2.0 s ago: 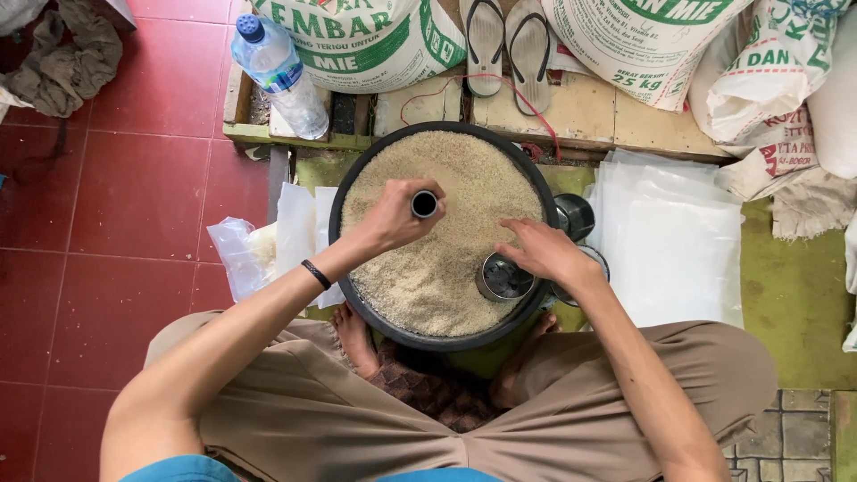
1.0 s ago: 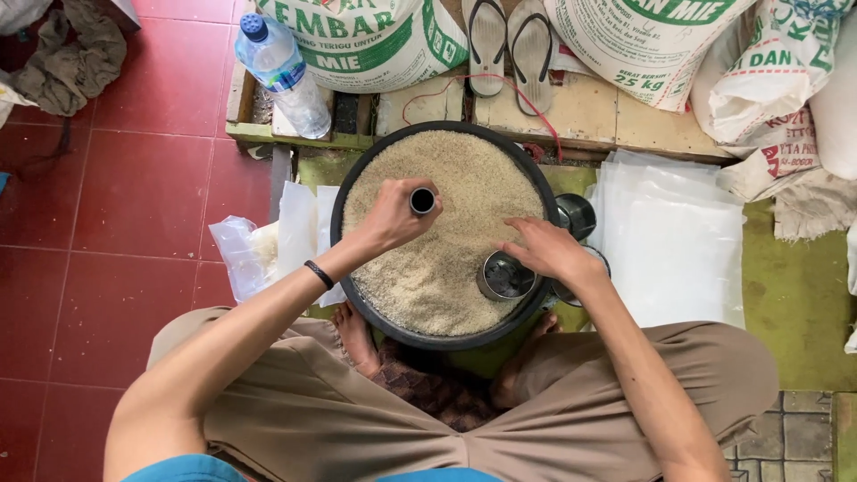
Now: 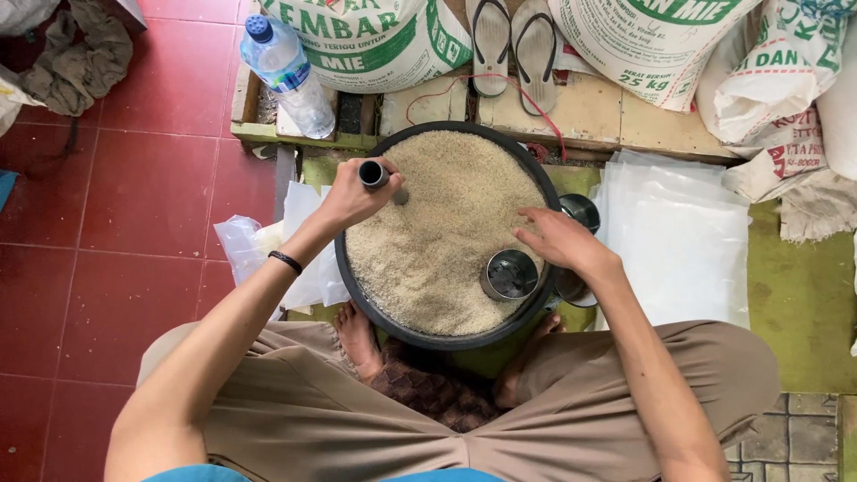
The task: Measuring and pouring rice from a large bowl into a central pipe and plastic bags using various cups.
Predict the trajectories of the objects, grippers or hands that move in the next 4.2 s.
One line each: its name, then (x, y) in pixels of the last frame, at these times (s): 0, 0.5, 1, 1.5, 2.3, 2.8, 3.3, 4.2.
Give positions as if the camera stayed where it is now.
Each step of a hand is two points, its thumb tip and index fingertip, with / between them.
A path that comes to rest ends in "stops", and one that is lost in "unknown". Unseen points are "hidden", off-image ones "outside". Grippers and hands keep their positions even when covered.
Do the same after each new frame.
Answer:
metal measuring cup: (510, 274) (510, 274) (510, 274) (507, 274) (420, 239) (429, 240) (418, 248) (422, 248)
green and white marbled mug: (578, 281) (578, 281) (574, 270) (584, 284) (496, 226) (489, 225) (488, 176) (457, 152)
left hand: (398, 179)/(401, 180) (414, 179)/(389, 147) (466, 247)/(450, 232) (493, 276)/(495, 248) (396, 246)/(407, 213) (410, 230)/(420, 217) (400, 237)/(412, 225) (408, 233)/(408, 222)
right hand: (518, 228)/(522, 214) (553, 215)/(563, 206) (584, 264)/(614, 259) (616, 284)/(616, 277) (524, 223)/(510, 199) (488, 227)/(535, 195) (485, 219)/(519, 137) (473, 204)/(437, 133)

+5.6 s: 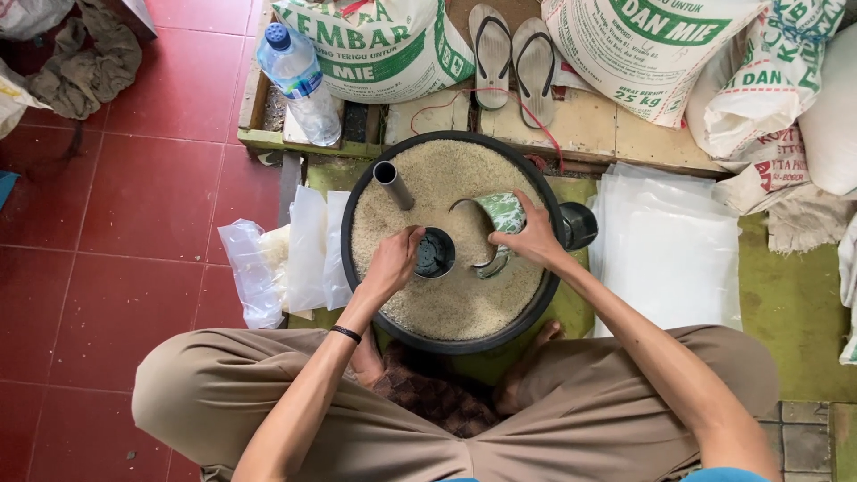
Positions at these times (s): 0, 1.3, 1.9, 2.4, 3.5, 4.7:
metal measuring cup: (431, 252) (453, 255) stops
green and white marbled mug: (491, 225) (513, 228) (507, 225) (502, 223) (498, 222) (495, 220)
left hand: (422, 227)/(424, 231) (433, 230)/(442, 249) (437, 232)/(446, 233) (436, 235)/(446, 236) (435, 236)/(444, 240) (435, 235)/(446, 248)
right hand: (484, 236)/(513, 187) (528, 237)/(541, 183) (512, 248)/(535, 177) (504, 257)/(529, 181) (497, 264)/(518, 182) (491, 265)/(512, 182)

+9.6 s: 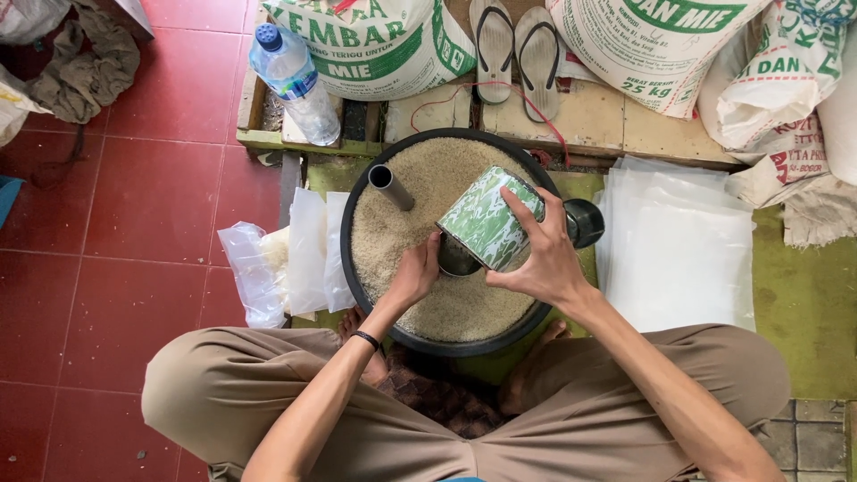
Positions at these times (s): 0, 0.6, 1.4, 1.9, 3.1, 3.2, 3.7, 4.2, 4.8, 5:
green and white marbled mug: (490, 218) (493, 215) (501, 208) (503, 207) (490, 216) (488, 216) (486, 218) (491, 213) stops
right hand: (491, 270)/(503, 190) (492, 265)/(506, 187) (494, 260)/(514, 178) (495, 258)/(517, 176) (488, 268)/(503, 189) (485, 270)/(499, 190) (485, 271)/(496, 192) (487, 264)/(502, 186) stops

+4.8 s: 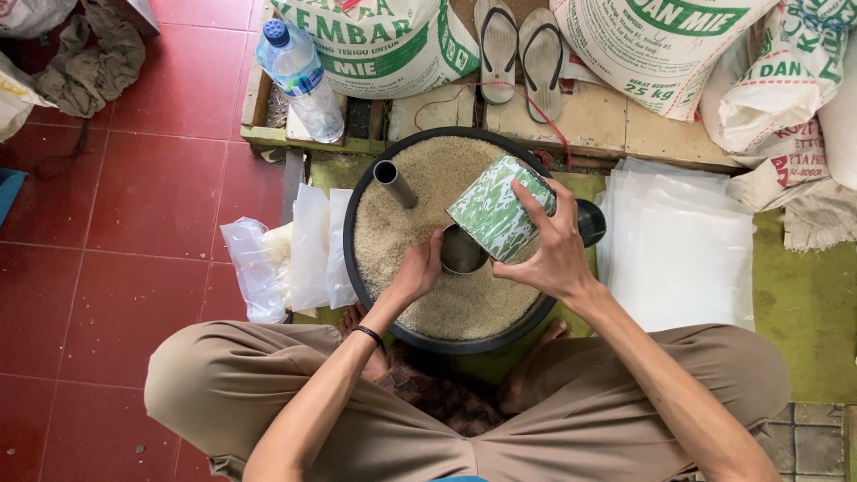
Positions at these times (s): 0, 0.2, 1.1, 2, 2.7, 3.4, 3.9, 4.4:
green and white marbled mug: (501, 208) (502, 208) (500, 207) (494, 212) (488, 220) stops
right hand: (494, 261)/(512, 181) (495, 262)/(513, 181) (495, 258)/(516, 180) (491, 265)/(508, 188) (489, 270)/(500, 194) stops

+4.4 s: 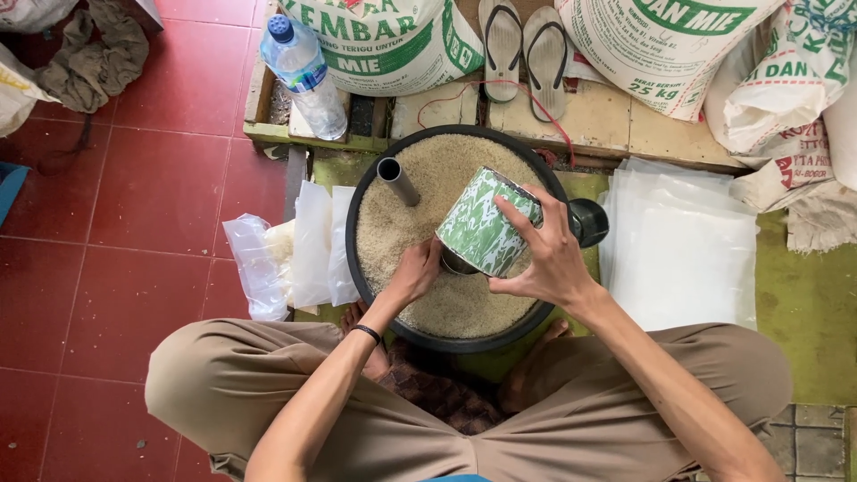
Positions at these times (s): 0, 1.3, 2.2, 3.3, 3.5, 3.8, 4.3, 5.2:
left hand: (438, 237)/(439, 267) (442, 237)/(441, 268) (443, 238)/(447, 259) (443, 241)/(452, 245) (442, 239)/(452, 244) (442, 238)/(449, 246) (439, 241)/(441, 265) (445, 239)/(441, 267)
right hand: (492, 272)/(496, 195) (486, 267)/(502, 187) (493, 265)/(511, 186) (491, 262)/(507, 185) (492, 261)/(507, 185) (494, 264)/(508, 188) (489, 271)/(496, 198) (490, 260)/(502, 188)

